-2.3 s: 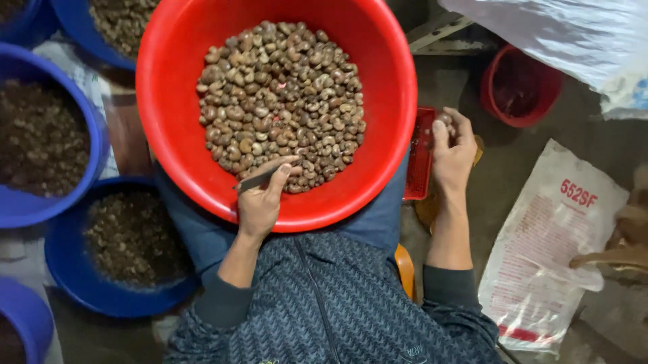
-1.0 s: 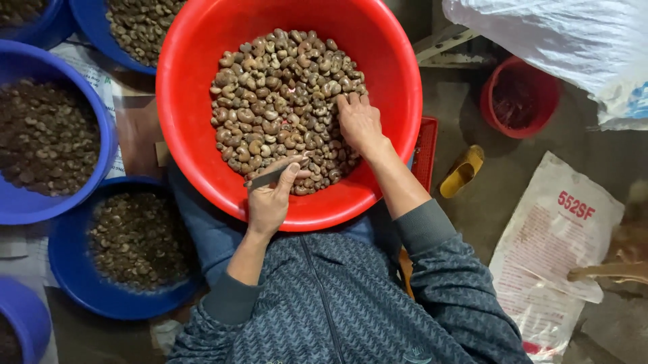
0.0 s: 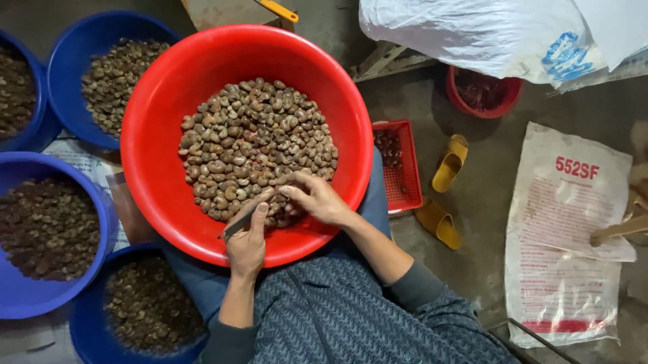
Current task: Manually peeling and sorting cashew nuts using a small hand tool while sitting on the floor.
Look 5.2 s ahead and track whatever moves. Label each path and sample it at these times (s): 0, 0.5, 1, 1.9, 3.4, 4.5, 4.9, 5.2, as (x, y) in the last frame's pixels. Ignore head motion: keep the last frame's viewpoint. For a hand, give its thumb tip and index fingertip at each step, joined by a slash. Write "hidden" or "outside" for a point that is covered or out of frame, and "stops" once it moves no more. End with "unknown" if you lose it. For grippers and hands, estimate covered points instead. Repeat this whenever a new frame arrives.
right hand: (287, 190)/(281, 182) (289, 200)/(283, 181) (282, 207)/(278, 185) (292, 203)/(287, 184) (278, 207)/(275, 185) (282, 204)/(273, 188) stops

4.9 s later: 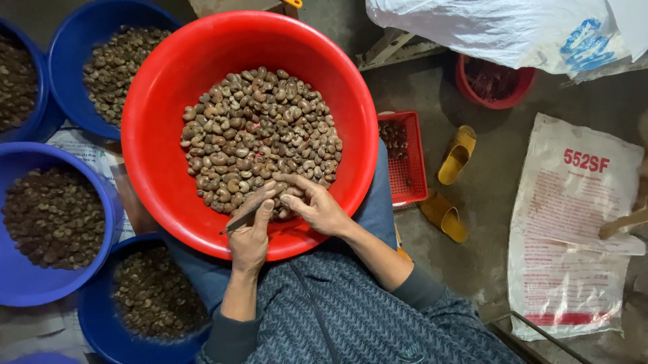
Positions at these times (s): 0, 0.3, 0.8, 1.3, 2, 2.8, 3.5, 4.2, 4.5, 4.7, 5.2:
handful of brown cashews: (285, 195) (283, 196) (287, 196) (306, 187) (416, 156) hidden hidden hidden hidden hidden hidden
left hand: (274, 202)/(276, 193) (269, 201)/(272, 192) (272, 200)/(273, 191) (262, 200)/(266, 191) (260, 199)/(266, 192) (262, 201)/(267, 193) (271, 201)/(277, 191) stops
right hand: (285, 197)/(276, 178) (285, 199)/(277, 177) (278, 206)/(276, 183) (295, 195)/(292, 173) (412, 148)/(427, 146) (312, 124)/(309, 111) (292, 193)/(280, 189) (293, 200)/(288, 189) (292, 200)/(287, 186) (290, 202)/(285, 190) (292, 205)/(288, 193)

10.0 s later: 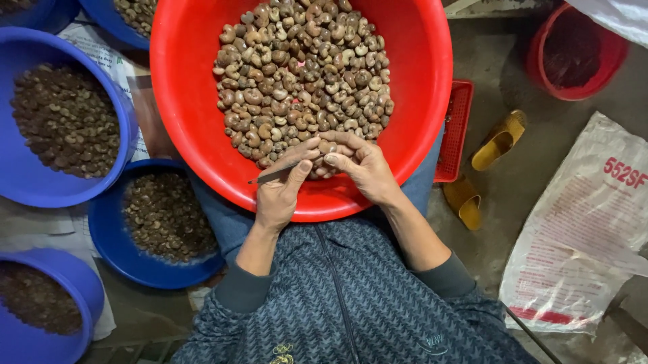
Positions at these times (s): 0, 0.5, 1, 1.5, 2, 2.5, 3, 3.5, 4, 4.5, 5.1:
handful of brown cashews: (326, 154) (322, 155) (323, 155) (325, 157) (324, 156) (325, 158) (324, 154) (324, 156) (324, 155) (325, 152) (462, 115)
right hand: (331, 156)/(324, 131) (320, 161)/(319, 134) (318, 162)/(316, 142) (317, 166)/(314, 139) (321, 167)/(317, 139) (318, 166)/(317, 138) (320, 162)/(317, 131) (320, 164)/(320, 134) (323, 164)/(323, 135) (325, 157)/(323, 130) (464, 108)/(476, 95)

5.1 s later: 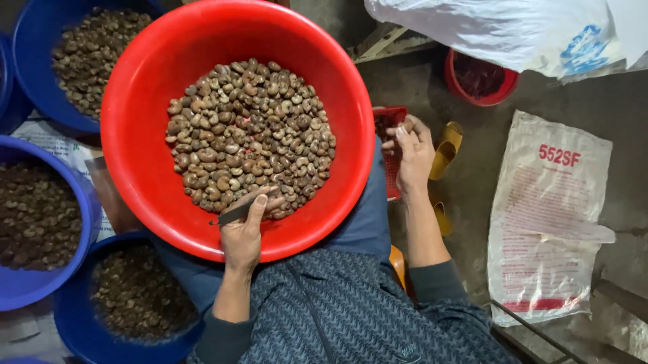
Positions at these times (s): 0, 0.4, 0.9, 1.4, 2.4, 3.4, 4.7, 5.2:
right hand: (401, 130)/(409, 118) (404, 150)/(419, 142) (310, 122)/(307, 105) (308, 127)/(303, 119) (282, 195)/(277, 175) (284, 201)/(280, 178) stops

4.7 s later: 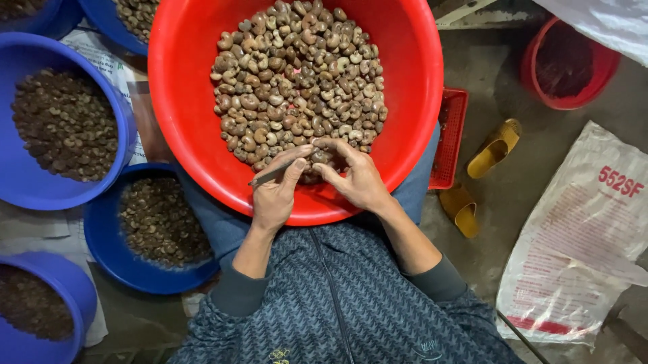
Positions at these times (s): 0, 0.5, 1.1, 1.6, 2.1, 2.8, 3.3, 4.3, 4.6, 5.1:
right hand: (318, 168)/(315, 143) (316, 165)/(316, 140) (318, 165)/(319, 142) (321, 166)/(322, 147) (321, 164)/(322, 146) (320, 164)/(324, 146) stops

